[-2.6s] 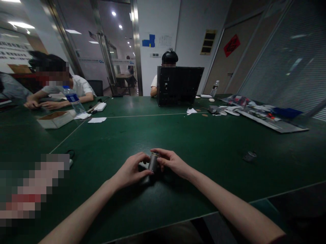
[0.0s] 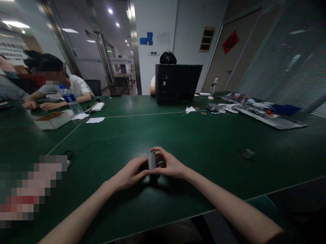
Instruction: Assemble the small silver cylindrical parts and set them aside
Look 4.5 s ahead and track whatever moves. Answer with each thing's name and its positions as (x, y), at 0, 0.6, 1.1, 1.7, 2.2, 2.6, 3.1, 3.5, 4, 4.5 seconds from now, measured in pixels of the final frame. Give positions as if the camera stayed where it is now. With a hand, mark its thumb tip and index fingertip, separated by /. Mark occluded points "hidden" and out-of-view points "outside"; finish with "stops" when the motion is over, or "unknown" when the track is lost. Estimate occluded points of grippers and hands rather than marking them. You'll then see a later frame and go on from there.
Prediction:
left hand: (152, 171)/(154, 166) (150, 170)/(151, 158) (150, 170)/(151, 154) (149, 170)/(152, 155) (149, 169)/(151, 153) (149, 170)/(150, 154) stops

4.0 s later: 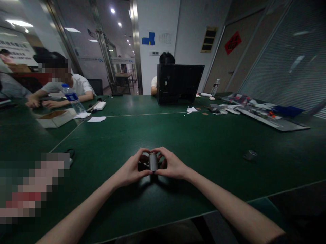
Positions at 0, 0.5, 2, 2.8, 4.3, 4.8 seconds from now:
left hand: (152, 172)/(152, 154) (153, 171)/(152, 155) (152, 169)/(154, 155) (150, 163)/(153, 162) (150, 167)/(152, 157) (149, 170)/(153, 158)
right hand: (155, 175)/(152, 153) (156, 176)/(152, 152) (157, 173)/(153, 152) (154, 170)/(152, 161) stops

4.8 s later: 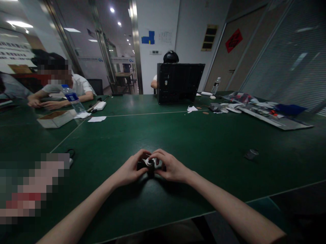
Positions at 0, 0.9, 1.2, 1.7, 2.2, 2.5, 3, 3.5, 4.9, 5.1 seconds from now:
tiny metal gear: hidden (151, 161) (152, 161) (151, 161) (151, 160) (155, 155) (157, 168) stops
left hand: (149, 170)/(152, 158) (151, 172)/(155, 160) (150, 171)/(153, 164) (151, 171)/(154, 164) (151, 171)/(153, 165) stops
right hand: (156, 173)/(149, 160) (156, 168)/(150, 160) (156, 168)/(150, 160) (152, 163)/(151, 161) (152, 160)/(151, 161) (156, 156)/(156, 157) (159, 170)/(157, 168) (160, 170)/(157, 168) stops

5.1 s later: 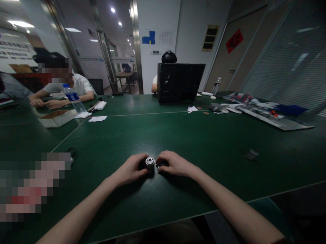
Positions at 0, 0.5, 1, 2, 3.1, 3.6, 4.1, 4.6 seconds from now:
large silver cylinder: (150, 165) (150, 162) (151, 162) (198, 157) (276, 168) stops
tiny metal gear: (158, 169) (158, 169) (158, 169) (158, 169) (158, 169) (157, 168) (150, 165) hidden
left hand: (151, 171)/(152, 164) (151, 165)/(154, 161) (152, 167)/(155, 161) (151, 164)/(150, 158) (151, 166)/(150, 163) (148, 169)/(149, 165) stops
right hand: (159, 170)/(157, 165) (154, 168)/(153, 163) (154, 169)/(153, 160) (197, 163)/(196, 153) (264, 164)/(285, 157) (159, 170)/(157, 164) (153, 168)/(150, 168) (150, 168)/(148, 167)

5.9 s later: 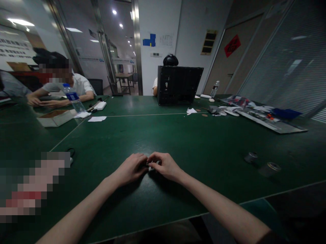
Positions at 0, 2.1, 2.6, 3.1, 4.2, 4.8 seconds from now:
small silver cylinder: (251, 157) (251, 157) (251, 157) (251, 157) (185, 154) (150, 163)
right hand: (149, 165)/(147, 164) (279, 164)/(281, 163) (277, 166)/(278, 164) (277, 161)/(281, 160) (185, 160)/(180, 153) (152, 173)/(145, 157)

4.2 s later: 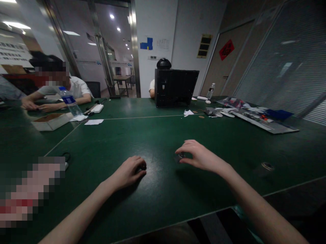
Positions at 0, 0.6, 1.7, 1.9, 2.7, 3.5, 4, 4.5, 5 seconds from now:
small silver cylinder: (180, 157) (147, 167) (145, 169) stops
right hand: (181, 162)/(176, 155) (149, 177)/(142, 160) (151, 174)/(145, 161) (151, 172)/(146, 161) (153, 170)/(150, 171) (150, 175)/(149, 168) (151, 177)/(150, 165) (153, 176)/(150, 173) (152, 179)/(152, 175)

